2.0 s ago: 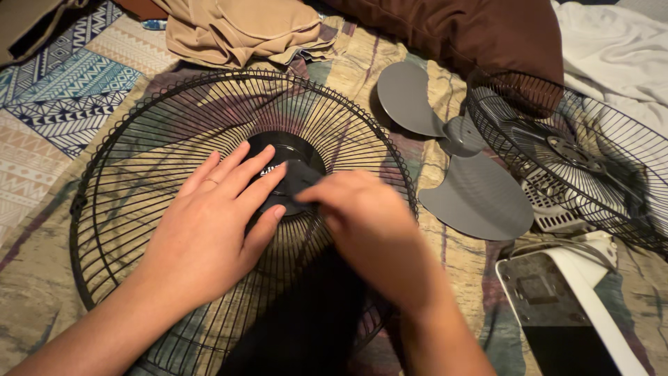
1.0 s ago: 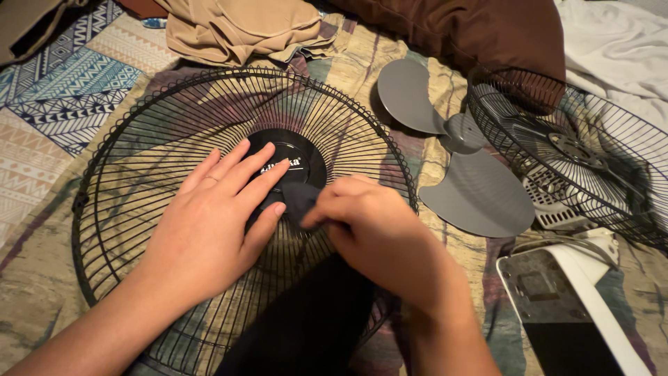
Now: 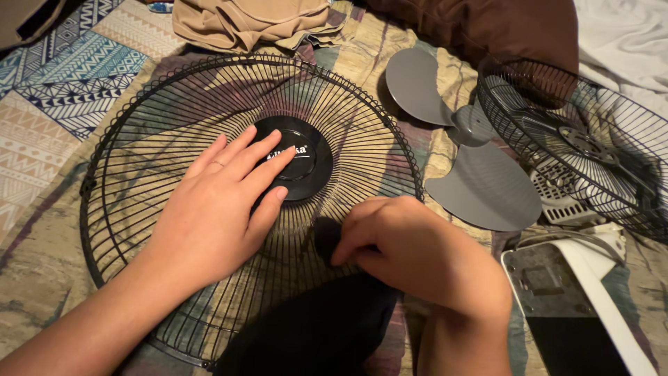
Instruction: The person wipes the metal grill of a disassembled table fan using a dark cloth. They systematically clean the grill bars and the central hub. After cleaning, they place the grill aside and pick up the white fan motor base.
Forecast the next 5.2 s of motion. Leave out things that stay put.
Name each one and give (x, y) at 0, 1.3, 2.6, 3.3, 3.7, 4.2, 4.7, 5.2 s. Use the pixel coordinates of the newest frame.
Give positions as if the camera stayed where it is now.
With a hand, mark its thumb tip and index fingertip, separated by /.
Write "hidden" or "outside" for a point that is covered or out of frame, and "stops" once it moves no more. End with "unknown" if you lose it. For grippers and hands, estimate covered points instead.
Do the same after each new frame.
black front fan grill with logo hub: (268, 181) (270, 180) (266, 162) (352, 113) (410, 80) (405, 97) (381, 92) (381, 92)
dark cloth: (313, 324) (296, 327) (337, 322) (328, 313) stops
white fan motor base: (569, 280) (569, 280) (569, 280) (569, 280) (533, 272) (531, 271) (583, 336) (588, 339)
black rear fan grill: (581, 143) (581, 143) (581, 143) (581, 143) (581, 143) (581, 143) (581, 143) (606, 151)
left hand: (280, 196)/(287, 151) (201, 142)/(227, 117) (70, 84)/(104, 109) (507, 106)/(560, 39) (451, 169)/(473, 148) (424, 173)/(453, 153) (425, 160)/(490, 137) (521, 196)/(531, 179)
right hand: (359, 259)/(338, 256) (290, 214)/(279, 201) (412, 176)/(411, 171) (459, 251)/(495, 223) (489, 289)/(542, 281) (495, 287)/(539, 292) outside/(629, 374) outside

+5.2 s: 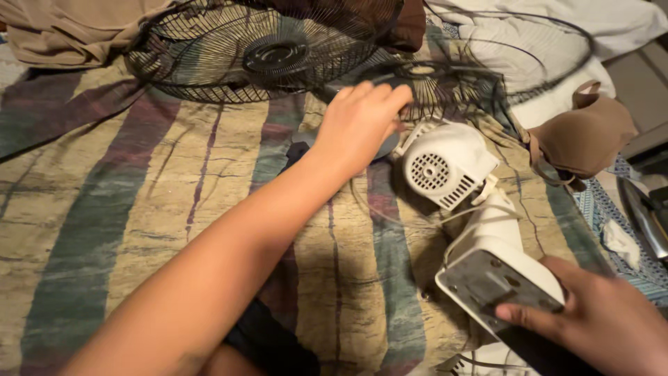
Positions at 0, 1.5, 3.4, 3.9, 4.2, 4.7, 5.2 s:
dark cloth: (266, 334) (266, 334) hidden hidden hidden (356, 244) (369, 244)
white fan motor base: (491, 240) (184, 219) (204, 195) (192, 206) (185, 214) (147, 216) (130, 228)
black rear fan grill: (454, 65) (337, 133) stops
left hand: (396, 129)/(397, 109) outside/(63, 210) (21, 204)/(77, 181) outside/(40, 193) outside (179, 230)/(203, 223) (180, 236)/(172, 221)
right hand: (510, 316)/(534, 276) (305, 244)/(281, 203) unknown

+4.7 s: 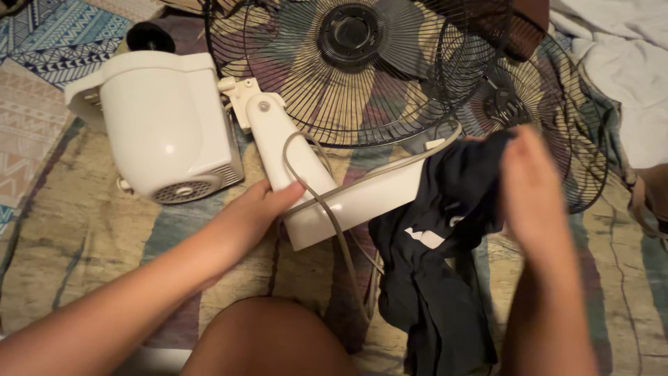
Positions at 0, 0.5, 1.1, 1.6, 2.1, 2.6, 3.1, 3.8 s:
dark cloth: (444, 240) (453, 244) (447, 260) (448, 269) (452, 296) (449, 296) (424, 292) (425, 286)
white fan motor base: (287, 162) (260, 170) (254, 181) (278, 169) (266, 151) (271, 131) (265, 127) (243, 128)
left hand: (303, 182)/(307, 183) (292, 189)/(281, 174) (285, 200)/(276, 177) (303, 191)/(299, 168) (283, 173)/(285, 145) (285, 153)/(283, 118) (280, 160)/(262, 105) (267, 150)/(234, 100)
right hand: (518, 140)/(507, 138) (513, 123)/(480, 131) (489, 127)/(466, 133) (524, 141)/(490, 146) (521, 200)/(481, 210) (489, 251)/(502, 223) (404, 236)/(418, 196) (377, 301)/(365, 275)

